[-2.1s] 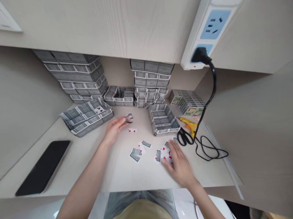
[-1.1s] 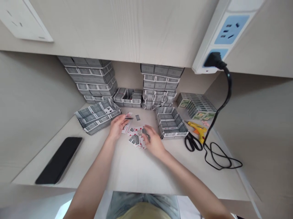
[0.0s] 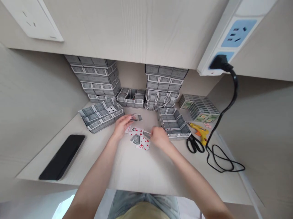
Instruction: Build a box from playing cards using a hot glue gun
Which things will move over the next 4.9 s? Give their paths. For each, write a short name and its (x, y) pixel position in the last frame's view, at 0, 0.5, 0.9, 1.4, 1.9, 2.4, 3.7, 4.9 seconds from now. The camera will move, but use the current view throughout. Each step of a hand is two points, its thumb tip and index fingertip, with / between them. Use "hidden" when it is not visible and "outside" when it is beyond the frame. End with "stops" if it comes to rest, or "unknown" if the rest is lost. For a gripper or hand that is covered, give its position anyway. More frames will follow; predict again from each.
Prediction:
pile of cut card scraps: (140, 139) (140, 139) (139, 139) (139, 139) (139, 141) (141, 143) (135, 146) (143, 146)
small bunch of playing cards: (134, 117) (134, 117) (129, 114) (129, 114) (129, 114) (130, 115) (126, 113) (132, 116)
narrow grey card strip: (147, 134) (146, 134) (148, 112) (149, 116) stops
left hand: (131, 118)/(131, 117) (131, 118)/(131, 116) (124, 114)/(127, 113) (125, 115)/(128, 113) (125, 115)/(127, 113) (126, 115)/(128, 113) (121, 114)/(124, 112) (128, 116)/(131, 115)
right hand: (152, 135)/(152, 134) (148, 138)/(150, 131) (148, 119)/(149, 118) (140, 146)/(141, 130) (138, 140)/(141, 138) (143, 125)/(145, 128) (122, 149)/(129, 132) (136, 150)/(136, 139)

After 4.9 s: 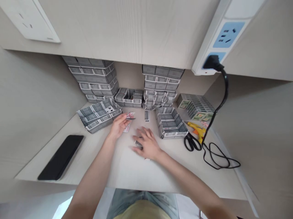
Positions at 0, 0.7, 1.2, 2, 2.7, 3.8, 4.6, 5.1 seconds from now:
small bunch of playing cards: (130, 116) (137, 125) (136, 124) (140, 125) (141, 121) (141, 122) (143, 121) (140, 126)
left hand: (127, 117)/(129, 115) (139, 130)/(139, 121) (138, 129)/(137, 120) (142, 128)/(142, 126) (144, 125)/(144, 122) (143, 127)/(145, 125) (145, 127)/(146, 125) (142, 129)/(145, 122)
right hand: (134, 150)/(134, 139) (143, 141)/(142, 134) (139, 138)/(143, 130) (146, 138)/(145, 139) stops

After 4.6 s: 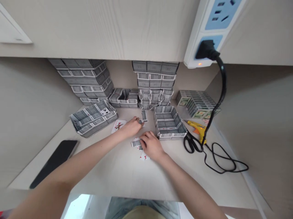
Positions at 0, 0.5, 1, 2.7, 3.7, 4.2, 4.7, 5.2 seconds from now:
yellow hot glue gun: (198, 128) (198, 128) (198, 128) (205, 120) (168, 142) (166, 141) (142, 131) (156, 125)
small bunch of playing cards: (140, 122) (137, 127) (134, 122) (131, 125) (131, 122) stops
left hand: (141, 128)/(142, 126) (137, 131)/(141, 123) (134, 125)/(137, 115) (140, 135)/(142, 129) (151, 126)/(152, 121) (152, 127)/(153, 124) (128, 122)/(127, 126) (130, 123)/(129, 125)
right hand: (141, 141)/(139, 140) (142, 141)/(139, 139) (142, 141)/(139, 139) (196, 126)/(202, 123) (162, 145)/(164, 142) (161, 144)/(163, 142) (140, 134)/(142, 131) (153, 128)/(153, 129)

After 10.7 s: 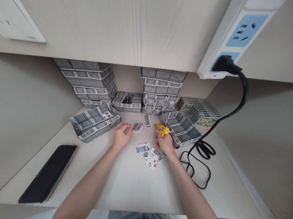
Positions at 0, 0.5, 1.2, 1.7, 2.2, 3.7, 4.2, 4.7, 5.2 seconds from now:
yellow hot glue gun: (162, 130) (163, 129) (162, 129) (162, 130) (163, 130) (159, 135) stops
right hand: (157, 132)/(157, 137) (157, 132)/(157, 136) (157, 131)/(157, 136) (157, 132)/(156, 138) (157, 132)/(157, 136) (155, 135)/(156, 143) stops

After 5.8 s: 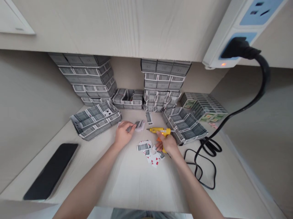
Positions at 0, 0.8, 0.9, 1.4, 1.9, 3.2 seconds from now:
right hand: (157, 133)/(157, 143) (159, 132)/(160, 137) (159, 132)/(160, 137) (158, 132)/(160, 138) (159, 132)/(160, 140) unknown

